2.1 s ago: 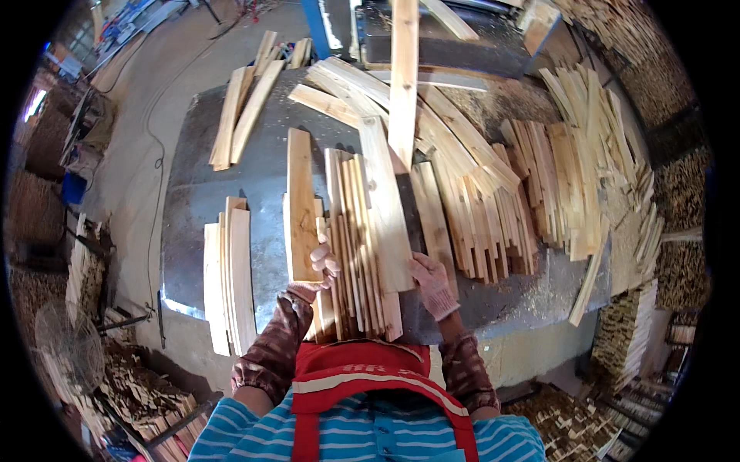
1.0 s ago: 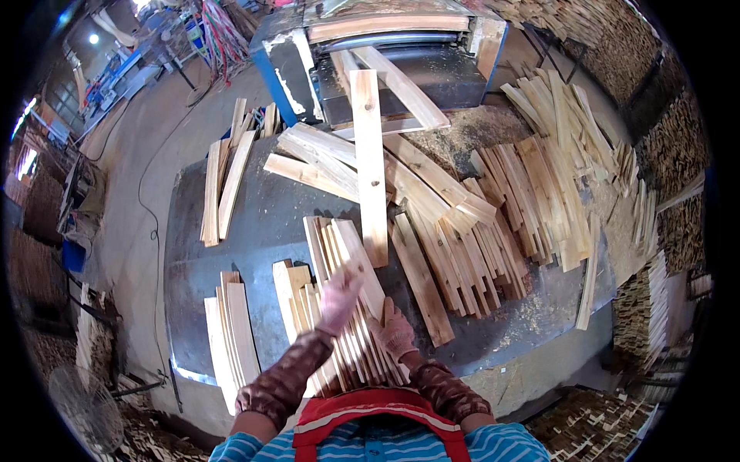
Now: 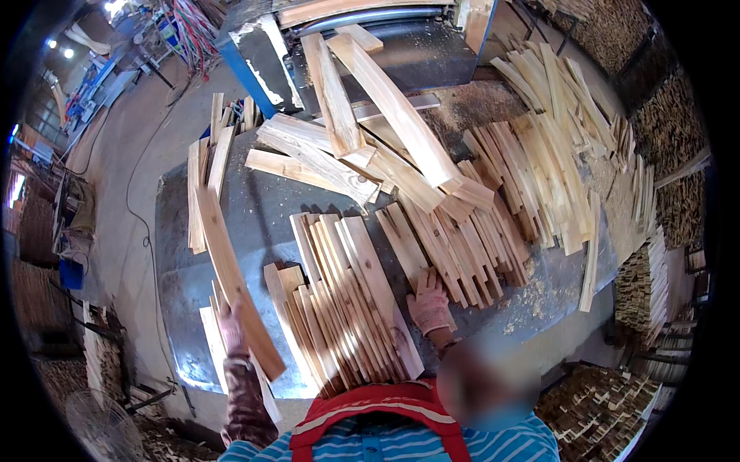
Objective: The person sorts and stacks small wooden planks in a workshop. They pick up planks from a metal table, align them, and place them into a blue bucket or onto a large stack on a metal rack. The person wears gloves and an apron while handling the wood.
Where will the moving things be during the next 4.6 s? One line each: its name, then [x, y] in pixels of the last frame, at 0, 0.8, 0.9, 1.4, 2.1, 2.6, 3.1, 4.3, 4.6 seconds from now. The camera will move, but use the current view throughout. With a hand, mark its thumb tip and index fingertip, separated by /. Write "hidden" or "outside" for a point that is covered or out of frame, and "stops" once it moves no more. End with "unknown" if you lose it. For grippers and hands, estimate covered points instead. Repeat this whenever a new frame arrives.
long plank with a central knot: [235, 283] [237, 333] stops
plank with a dark streak: [412, 260] [321, 272] [309, 265] [303, 268] [365, 279] [373, 285] hidden hidden hidden
smooth light wooden plank: [395, 110] [395, 110] [395, 110] [369, 169] [400, 257] [389, 271] [325, 258] [222, 203] [222, 203]
wood plank with reddish grain: [333, 95] [333, 95] [333, 95] [333, 95] [333, 95] [333, 95] [312, 109] [304, 168] [210, 158]
yellowish wooden plank: hidden hidden hidden hidden hidden hidden hidden [326, 259] [301, 226]
left hand: [231, 304]/[236, 299] [325, 289]/[338, 282] [314, 281]/[331, 276] [297, 280]/[323, 273] [364, 295]/[365, 290] [316, 243]/[304, 232] [301, 162]/[307, 161] [342, 311]/[346, 302] [345, 315]/[347, 303]
right hand: [406, 296]/[423, 268] [348, 276]/[353, 258] [368, 228]/[382, 201] [398, 265]/[415, 227] [420, 344]/[440, 311] [408, 354]/[425, 325] [368, 325]/[370, 295] [339, 250]/[344, 216] [252, 225]/[267, 175]

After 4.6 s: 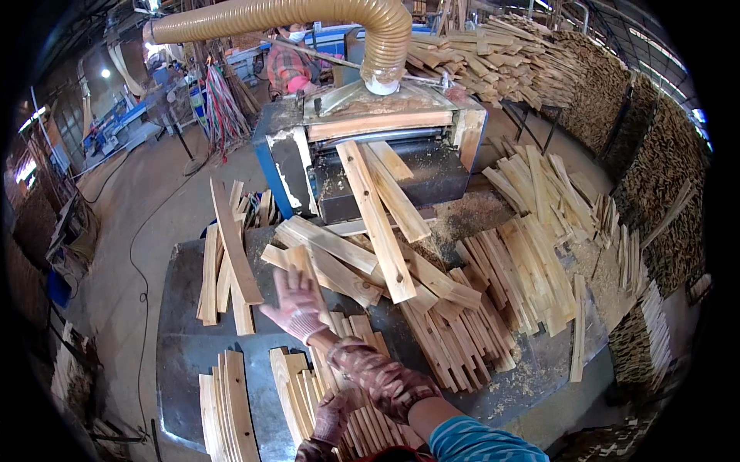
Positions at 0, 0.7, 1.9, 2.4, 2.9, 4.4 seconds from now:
wood plank with reddish grain: [234, 243] [224, 258] [224, 258] [224, 258] [224, 258] hidden
yellowish wooden plank: [314, 318] [365, 325] [445, 334] [581, 327] [581, 340] [581, 340]
wide honey-colored plank: [395, 194] [395, 194] [395, 194] [395, 194] [396, 231] [239, 274]
wide plank with dark knots: [377, 219] [377, 219] [377, 219] [377, 219] [377, 219] [365, 246]
slim pale wooden plank: hidden hidden [400, 224] [392, 211] [374, 218] [395, 268]
left hand: [345, 396]/[347, 386] [258, 329]/[266, 337] [422, 379]/[427, 370] [397, 271]/[386, 268] [424, 249]/[419, 248] [384, 322]/[383, 315]
right hand: [272, 310]/[290, 271] [382, 337]/[382, 321] [420, 402]/[443, 379] [565, 373]/[574, 365] [552, 320]/[551, 309] [410, 357]/[424, 327]

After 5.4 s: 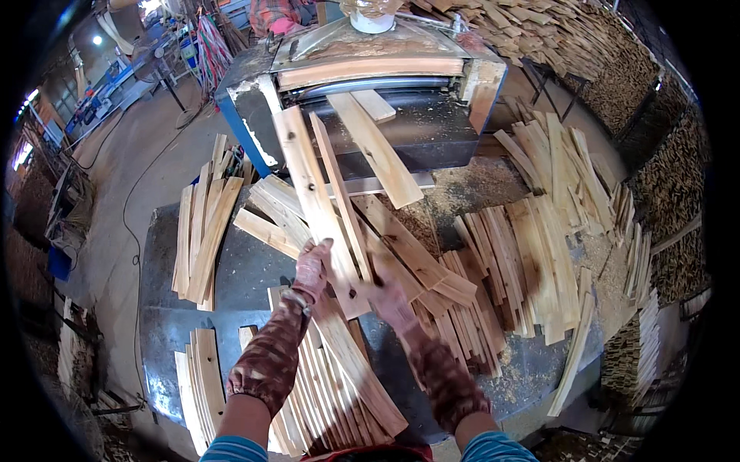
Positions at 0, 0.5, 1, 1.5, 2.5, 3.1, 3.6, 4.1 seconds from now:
wide plank with dark knots: [320, 214] [313, 258] [353, 276] [357, 304] [360, 329] [368, 342] [359, 373] [372, 376]
slim pale wooden plank: [342, 199] [571, 333] [572, 365] stops
left hand: [326, 242]/[325, 237] [314, 284]/[322, 274] [357, 297]/[359, 285] [367, 328]/[366, 315] [345, 349]/[344, 339] [260, 387]/[255, 385] [277, 399]/[276, 397] [306, 393]/[297, 376]
right hand: [366, 298]/[376, 266] [536, 388]/[558, 375] [497, 374]/[498, 368] [417, 391]/[439, 365] [387, 388]/[381, 380] [373, 389]/[400, 361] [360, 413]/[371, 395] [365, 401]/[386, 377]

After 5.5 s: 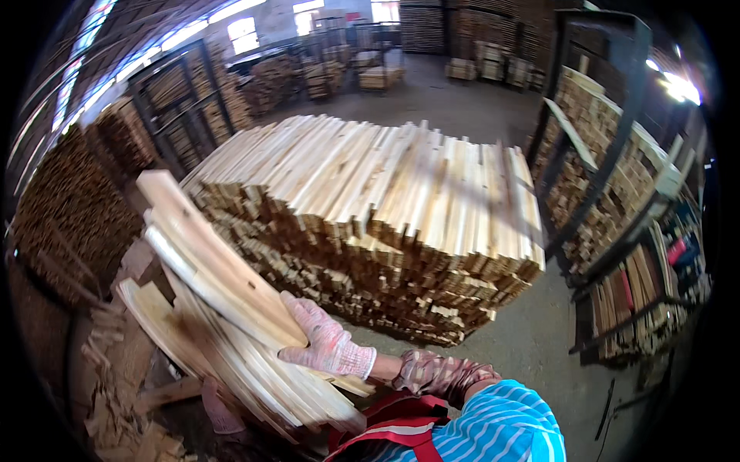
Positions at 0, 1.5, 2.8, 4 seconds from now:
bundle of wooden planks: [237, 318] [325, 173] [263, 149] [220, 135]
wide plank with dark knots: [220, 260] [351, 158] [274, 143] [229, 122]
left hand: [203, 380]/[214, 362] [287, 160]/[291, 159] [261, 141]/[273, 149] [208, 133]/[221, 128]
right hand: [283, 352]/[289, 292] [371, 167]/[377, 161] [287, 153]/[291, 157] [236, 139]/[262, 133]

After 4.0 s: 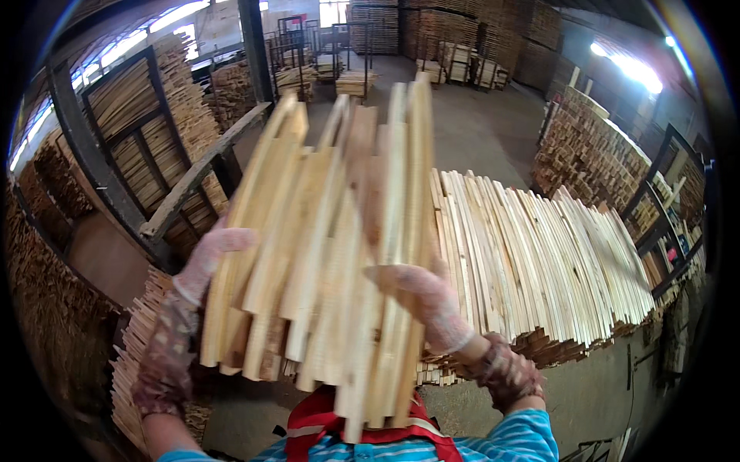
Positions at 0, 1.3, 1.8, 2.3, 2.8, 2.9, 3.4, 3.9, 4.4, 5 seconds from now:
bundle of wooden planks: [330, 260] [305, 274] [291, 277] [288, 275] [290, 265] [284, 264] [288, 256] [302, 265] stops
wide plank with dark knots: [419, 248] [383, 266] [367, 272] [384, 258] [476, 235] [465, 234] [450, 200] [450, 200] [450, 200] [463, 234]
left hand: [249, 236]/[262, 210] [267, 233]/[255, 233] [267, 231]/[258, 229] [268, 224]/[261, 228] [251, 218]/[264, 232] [249, 222]/[260, 238] [254, 224]/[258, 235] [261, 217]/[276, 234] [261, 225]/[242, 251] [260, 239]/[247, 260]
right hand: [401, 273]/[409, 233] [345, 222]/[358, 205] [299, 250]/[320, 198] [365, 216]/[386, 189] [467, 219]/[462, 185] [427, 195]/[434, 171] [302, 166]/[313, 177] [332, 177]/[340, 181] [310, 178]/[321, 160] [450, 202]/[457, 183]

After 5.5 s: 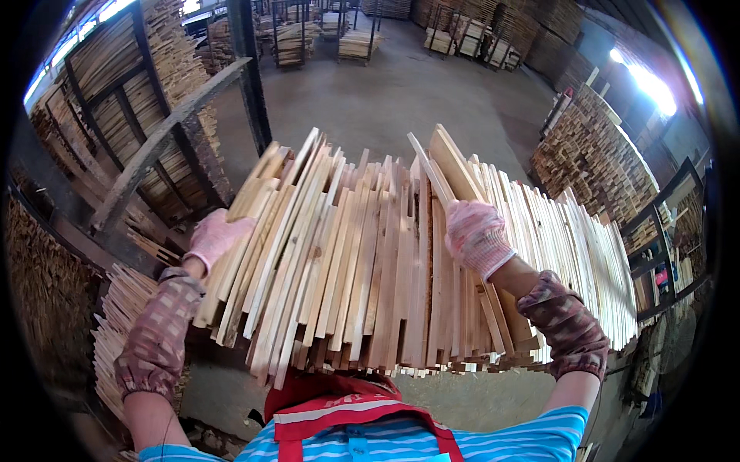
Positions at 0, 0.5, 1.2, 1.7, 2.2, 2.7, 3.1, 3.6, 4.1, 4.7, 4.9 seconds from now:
bundle of wooden planks: [287, 254] [269, 258] stops
wide plank with dark knots: [480, 231] [474, 212] stops
broad cream plank with small knots: [457, 237] [361, 202] [233, 218] [310, 203] [234, 213] [226, 211] [220, 204] [220, 203] [224, 210] [228, 204] [227, 199]
left hand: [254, 226]/[232, 226] [249, 220]/[231, 225] [200, 195]/[212, 216] [235, 236]/[231, 229] [201, 189]/[224, 214] [230, 217]/[220, 198] [208, 222]/[218, 224] [207, 216]/[219, 233] [228, 232]/[222, 221] [227, 236]/[229, 236] [227, 230]/[229, 230]
right hand: [457, 229]/[461, 204] [350, 153]/[352, 150] [246, 171]/[256, 180] [326, 146]/[339, 162] [255, 156]/[263, 170] [239, 183]/[243, 190] [249, 153]/[251, 173] [257, 129]/[259, 151] [274, 99]/[284, 114] [264, 128]/[273, 154] [294, 128]/[308, 133]

